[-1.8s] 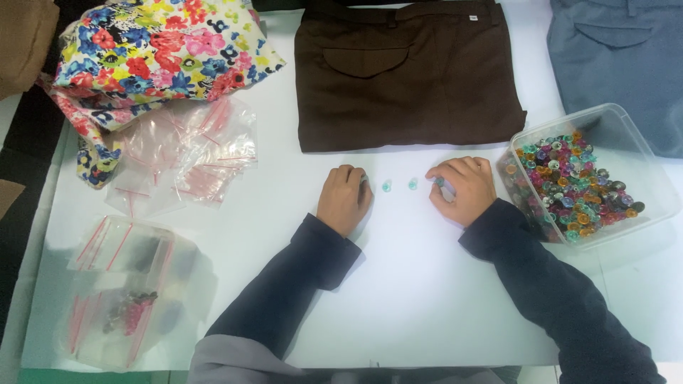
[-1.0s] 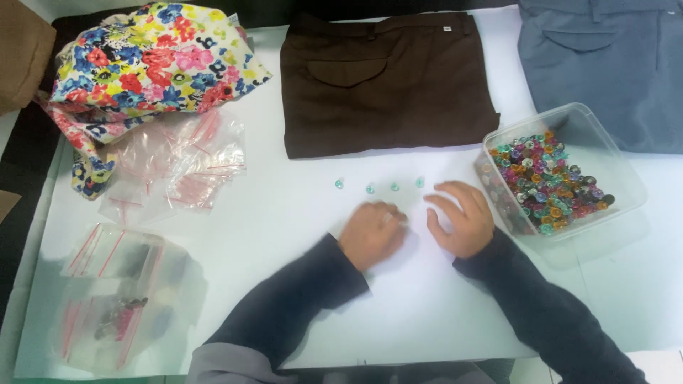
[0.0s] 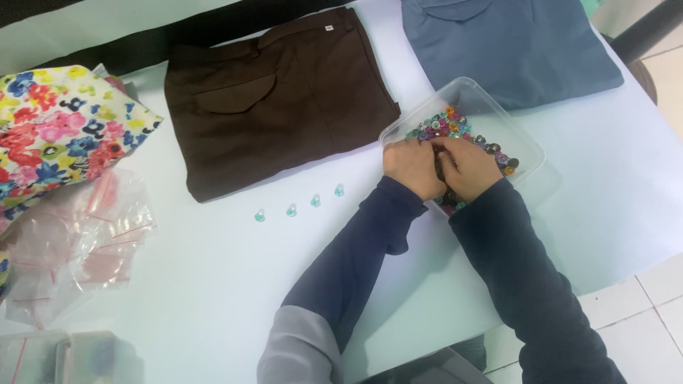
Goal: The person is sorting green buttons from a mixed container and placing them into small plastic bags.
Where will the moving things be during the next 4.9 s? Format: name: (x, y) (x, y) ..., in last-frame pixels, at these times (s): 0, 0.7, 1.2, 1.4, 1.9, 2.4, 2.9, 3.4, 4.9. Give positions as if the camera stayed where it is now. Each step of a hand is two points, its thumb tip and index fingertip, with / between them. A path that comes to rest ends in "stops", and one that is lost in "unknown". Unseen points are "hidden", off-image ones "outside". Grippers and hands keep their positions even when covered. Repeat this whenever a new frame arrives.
translucent green button: hidden hidden hidden hidden hidden hidden (443, 146) (431, 154) (242, 222)
left hand: (429, 160)/(421, 157) (436, 160)/(429, 155) (439, 154)/(429, 155) (440, 156)/(432, 153) (446, 154)/(435, 149) (444, 157)/(435, 142) (440, 154)/(435, 145) (428, 162)/(429, 154) (244, 226)/(243, 220)
right hand: (441, 154)/(433, 143) (451, 142)/(436, 140) (459, 136)/(444, 133) (449, 143)/(443, 129) (455, 143)/(443, 134) (452, 141)/(447, 127) (450, 141)/(445, 126) (433, 152)/(433, 145) (273, 249)/(257, 226)

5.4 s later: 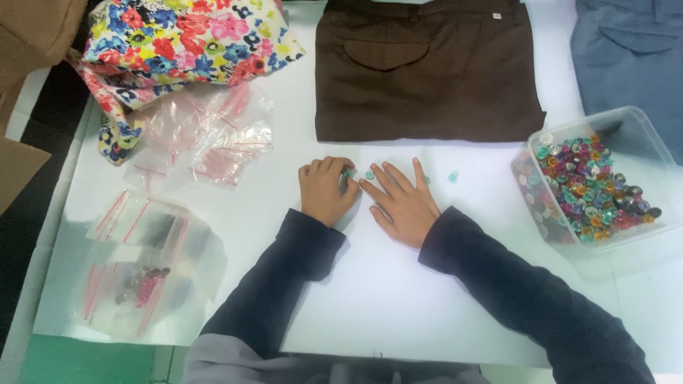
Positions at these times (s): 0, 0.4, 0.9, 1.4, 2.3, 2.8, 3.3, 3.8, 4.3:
left hand: (350, 179)/(352, 170) (347, 179)/(348, 174) (347, 180)/(349, 175) (366, 182)/(361, 174) (347, 180)/(344, 173) (349, 181)/(345, 163) (437, 223)/(438, 215) (590, 175)/(586, 163) (559, 167)/(549, 162)
right hand: (371, 209)/(362, 183) (372, 209)/(364, 187) (398, 189)/(397, 171) (399, 186)/(401, 177) (427, 181)/(426, 175) (429, 178)/(431, 161) (530, 186)/(526, 189) (596, 159)/(587, 147) (597, 164)/(582, 141)

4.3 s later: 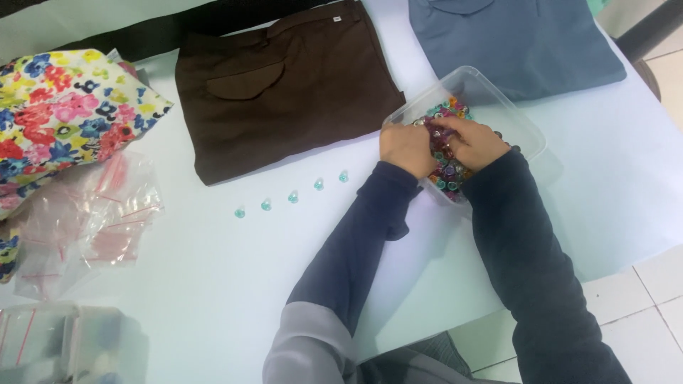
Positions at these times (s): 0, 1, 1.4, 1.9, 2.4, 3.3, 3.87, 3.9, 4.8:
translucent green button: hidden hidden hidden hidden (426, 129) (371, 198) (352, 217) (353, 217) hidden
left hand: (424, 151)/(417, 149) (433, 142)/(438, 119) (431, 139)/(416, 157) (423, 129)/(411, 145) (432, 145)/(431, 129) (374, 208)/(362, 202) (346, 229)/(346, 222) (346, 229)/(346, 221) (389, 226)/(389, 213)
right hand: (452, 140)/(435, 123) (439, 145)/(437, 124) (433, 180)/(430, 170) (426, 145)/(418, 141) (433, 126)/(438, 128) (372, 199)/(368, 192) (358, 219)/(354, 205) (359, 217)/(355, 204) (430, 160)/(418, 157)

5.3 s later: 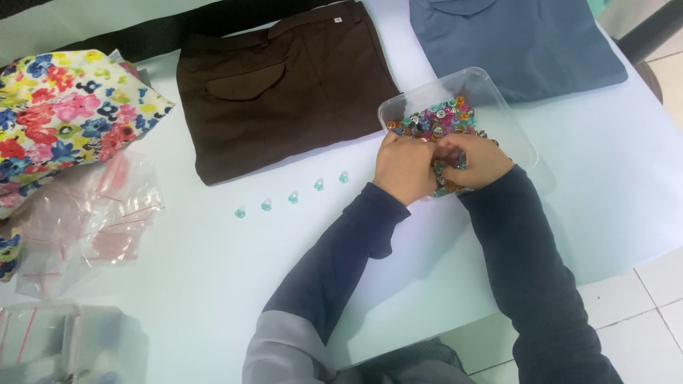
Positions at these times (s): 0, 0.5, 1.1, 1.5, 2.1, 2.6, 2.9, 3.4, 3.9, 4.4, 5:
translucent green button: hidden hidden (443, 145) (386, 186) (321, 221) (324, 218) (325, 219) (324, 215) stops
left hand: (424, 166)/(427, 163) (427, 169)/(428, 160) (441, 156)/(439, 150) (390, 187)/(385, 183) (319, 226)/(317, 221) (323, 226)/(323, 214) (324, 226)/(324, 213) (342, 228)/(342, 214) (428, 201)/(433, 177) (437, 192)/(435, 174) (430, 173)/(434, 149)
right hand: (442, 173)/(436, 155) (440, 163)/(440, 150) (446, 145)/(449, 142) (390, 183)/(385, 180) (337, 218)/(337, 195) (351, 215)/(343, 206) (354, 215)/(344, 207) (351, 219)/(342, 214) (446, 151)/(432, 134) (441, 183)/(428, 154) (426, 164)/(426, 138)

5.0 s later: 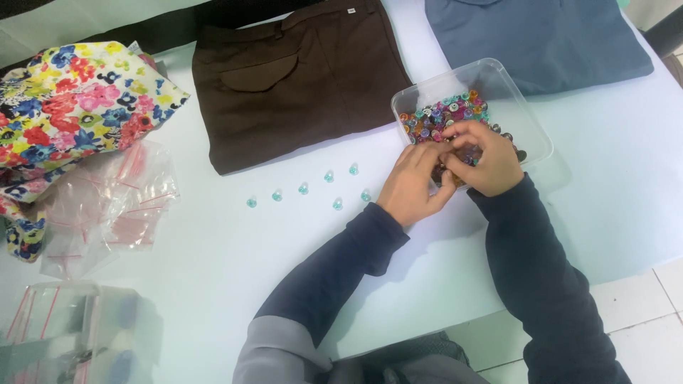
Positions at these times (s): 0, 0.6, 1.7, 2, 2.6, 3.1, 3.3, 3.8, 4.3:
translucent green button: hidden (437, 166) (303, 228) (311, 229) (311, 222) (312, 222) (312, 220) stops
left hand: (447, 171)/(452, 146) (427, 171)/(435, 162) (311, 231)/(305, 226) (311, 228)/(311, 222) (315, 228)/(314, 215) (315, 229)/(315, 214) (319, 230)/(319, 216) (402, 236)/(404, 224) (443, 180)/(438, 166)
right hand: (443, 161)/(444, 135) (436, 165)/(441, 168) (328, 215)/(327, 203) (334, 215)/(334, 205) (336, 217)/(336, 206) (337, 219)/(335, 204) (333, 232)/(326, 203) (437, 177)/(445, 155) (456, 150)/(436, 140)

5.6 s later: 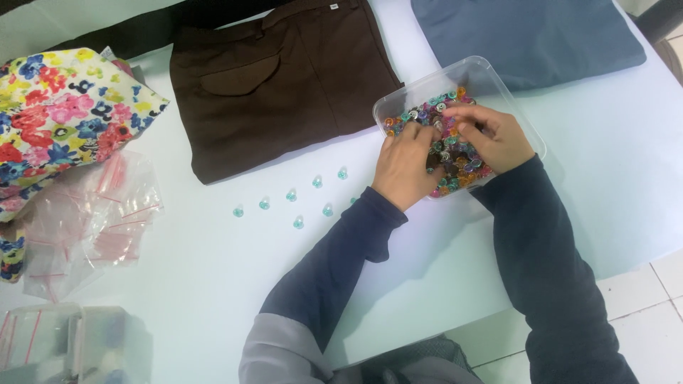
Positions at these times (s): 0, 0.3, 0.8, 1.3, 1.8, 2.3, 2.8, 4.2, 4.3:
translucent green button: hidden hidden hidden (435, 146) (355, 201) (277, 234) (276, 240) hidden hidden
left hand: (436, 172)/(436, 136) (436, 179)/(429, 170) (432, 177)/(434, 169) (439, 154)/(434, 136) (357, 203)/(352, 198) (279, 241)/(269, 242) (276, 243)/(273, 237) (281, 249)/(279, 227) (293, 249)/(291, 232)
right hand: (461, 124)/(449, 109) (457, 139)/(447, 118) (454, 145)/(453, 140) (441, 141)/(442, 135) (360, 205)/(365, 200) (289, 237)/(278, 231) (302, 231)/(301, 223) (308, 233)/(303, 218) (313, 231)/(308, 218)

